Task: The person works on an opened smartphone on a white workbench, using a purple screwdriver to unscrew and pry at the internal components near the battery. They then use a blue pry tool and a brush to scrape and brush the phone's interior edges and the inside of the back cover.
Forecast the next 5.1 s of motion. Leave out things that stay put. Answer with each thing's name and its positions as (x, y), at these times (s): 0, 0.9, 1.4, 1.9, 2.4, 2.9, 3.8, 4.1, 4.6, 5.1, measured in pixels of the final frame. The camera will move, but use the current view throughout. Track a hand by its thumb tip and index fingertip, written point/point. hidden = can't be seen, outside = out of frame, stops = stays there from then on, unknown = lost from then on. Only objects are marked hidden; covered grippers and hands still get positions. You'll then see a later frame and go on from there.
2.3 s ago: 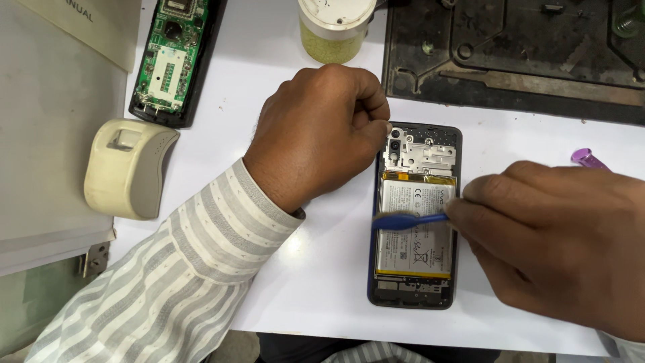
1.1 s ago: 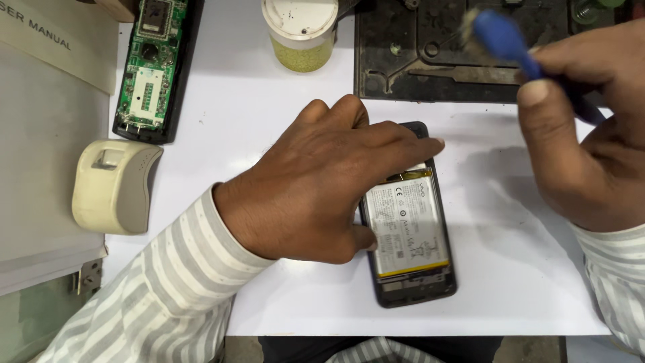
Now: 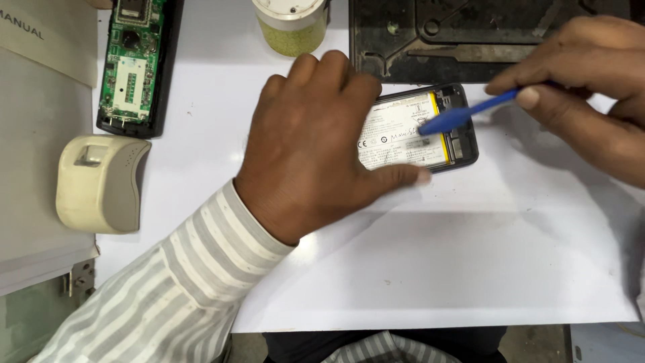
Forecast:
opened black smartphone: (388, 134) (393, 144) (375, 152) (375, 153) (380, 155) (379, 153) (377, 155) (383, 160) (381, 154) (367, 156)
blue toothbrush: (500, 100) (533, 155) (455, 173) (397, 184) (494, 163) (532, 152) (507, 169) (476, 176) (458, 157) (427, 104)
left hand: (409, 179)/(364, 101) (374, 146)/(366, 105) (362, 152)/(351, 113) (363, 155)/(350, 115) (364, 153)/(353, 116) (363, 151)/(352, 114) (360, 155)/(348, 116) (374, 168)/(371, 116) (385, 197)/(382, 129) (381, 197)/(374, 132)
right hand: (524, 98)/(506, 94) (549, 154)/(555, 152) (478, 174)/(472, 161) (421, 185)/(418, 174) (511, 164)/(514, 157) (550, 147)/(550, 145) (524, 186)/(524, 174) (508, 240)/(495, 191) (483, 232)/(473, 171) (451, 168)/(438, 121)

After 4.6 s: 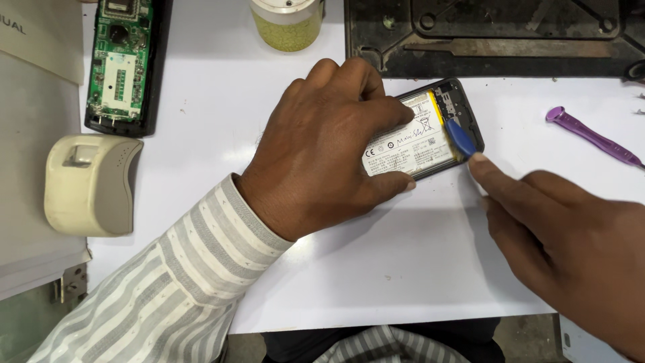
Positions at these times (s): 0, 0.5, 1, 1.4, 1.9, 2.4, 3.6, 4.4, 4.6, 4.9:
opened black smartphone: (397, 144) (383, 146) (392, 151) (393, 150) (390, 144) (390, 145) (391, 142) (388, 147) (389, 150) (390, 152)
blue toothbrush: (468, 147) (441, 94) (470, 160) (468, 162) (446, 96) (472, 100) (463, 85) (452, 133) (465, 165) (467, 167)
right hand: (494, 220)/(483, 160) (466, 156)/(452, 110) (491, 235)/(480, 174) (492, 237)/(480, 178) (476, 158)/(456, 111) (492, 159)/(483, 115) (480, 142)/(471, 101) (476, 208)/(462, 148) (490, 234)/(478, 177) (494, 237)/(482, 180)

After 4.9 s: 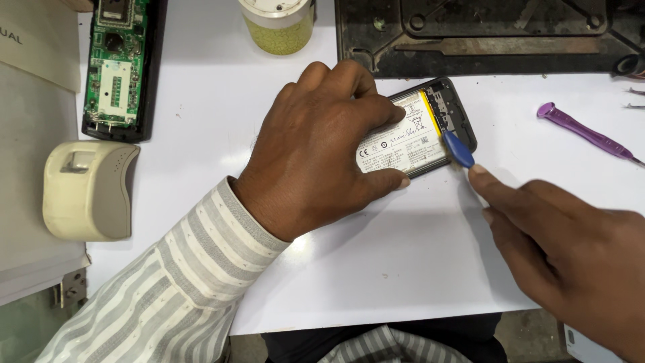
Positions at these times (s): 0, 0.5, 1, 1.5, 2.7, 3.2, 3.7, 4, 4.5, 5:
opened black smartphone: (389, 143) (391, 140) (388, 137) (391, 140) (392, 136) (389, 136) (388, 134) (392, 130) (419, 170) (441, 151)
blue toothbrush: (466, 158) (442, 99) (445, 91) (464, 86) (468, 158) (444, 114) (441, 87) (487, 98) (548, 143) (557, 151)
left hand: (396, 188)/(391, 118) (396, 186)/(392, 115) (393, 185)/(388, 114) (395, 186)/(392, 115) (396, 182)/(393, 112) (398, 185)/(393, 111) (393, 182)/(390, 108) (392, 180)/(396, 89) (368, 210)/(412, 95) (363, 175)/(402, 65)
right hand: (494, 226)/(480, 170) (473, 159)/(454, 115) (472, 145)/(458, 105) (486, 139)/(475, 95) (488, 219)/(482, 174) (473, 174)/(456, 127) (471, 139)/(454, 98) (510, 151)/(498, 108) (570, 163)/(564, 147) (571, 167)/(566, 162)

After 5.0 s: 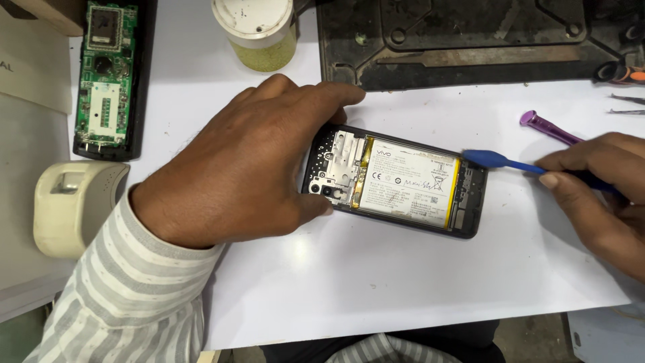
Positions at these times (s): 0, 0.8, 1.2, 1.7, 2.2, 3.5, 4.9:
opened black smartphone: (397, 180) (378, 181) (382, 189) (393, 201) (396, 199) (374, 193) (363, 207)
blue toothbrush: (530, 168) (414, 136) (423, 144) (514, 178) (557, 189) (405, 139) (354, 204)
left hand: (325, 203)/(354, 97) (312, 203)/(339, 88) (311, 210)/(340, 93) (320, 218)/(348, 104) (324, 216)/(353, 103) (314, 210)/(315, 84) (289, 236)/(304, 148)
right hand: (544, 185)/(540, 179) (434, 146)/(437, 135) (446, 153)/(443, 139) (526, 196)/(529, 188) (566, 197)/(566, 195) (431, 148)/(427, 135) (384, 218)/(379, 207)

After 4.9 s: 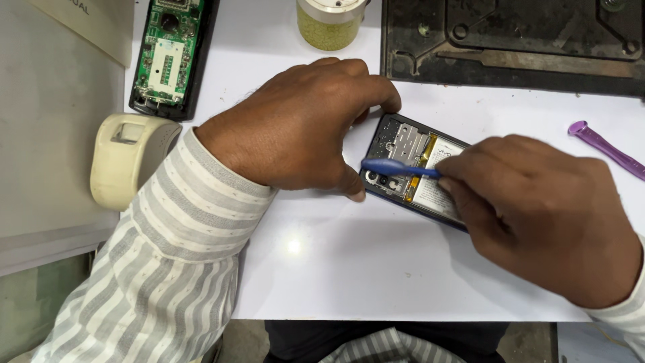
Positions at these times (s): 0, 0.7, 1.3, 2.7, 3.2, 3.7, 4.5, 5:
opened black smartphone: (437, 175) (443, 179) (435, 168) (452, 170) (470, 181) (500, 215) (499, 207) (494, 208)
blue toothbrush: (425, 172) (446, 123) (419, 178) (418, 196) (461, 221) (533, 264) (493, 244) (516, 257)
left hand: (355, 198)/(385, 114) (354, 190)/(379, 114) (353, 194)/(384, 115) (365, 160)/(397, 112) (378, 172)/(410, 121) (401, 194)/(440, 143) (402, 203)/(431, 138) (398, 200)/(427, 137)
right hand: (455, 189)/(453, 176) (471, 136)/(470, 126) (454, 197)/(450, 180) (452, 222)/(441, 196) (496, 245)/(489, 221) (570, 296)/(562, 270) (531, 272)/(522, 245) (546, 282)/(541, 256)

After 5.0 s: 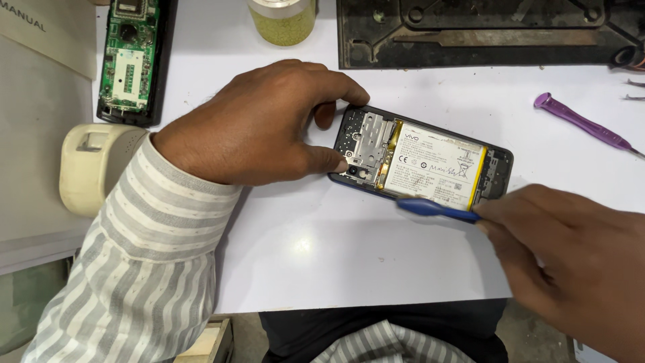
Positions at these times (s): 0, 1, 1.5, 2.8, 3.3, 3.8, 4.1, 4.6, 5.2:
opened black smartphone: (421, 163) (433, 154) (434, 149) (413, 143) (397, 140) (397, 143) (392, 139) (387, 128) (392, 135)
blue toothbrush: (464, 215) (541, 223) (548, 177) (466, 115) (399, 93) (391, 96) (384, 102) (375, 149) (380, 156)
left hand: (333, 164)/(354, 102) (363, 190)/(389, 98) (364, 185)/(392, 92) (343, 179)/(337, 92) (333, 180)/(325, 89) (336, 181)/(326, 86) (335, 182)/(327, 85) (335, 181)/(329, 88) (330, 118)/(340, 89)
right hand: (491, 235)/(486, 211) (561, 243)/(556, 232) (562, 195)/(564, 188) (488, 121)/(490, 113) (422, 102)/(423, 96) (416, 111)/(415, 98) (413, 118)/(410, 105) (408, 170)/(401, 151) (413, 181)/(410, 162)

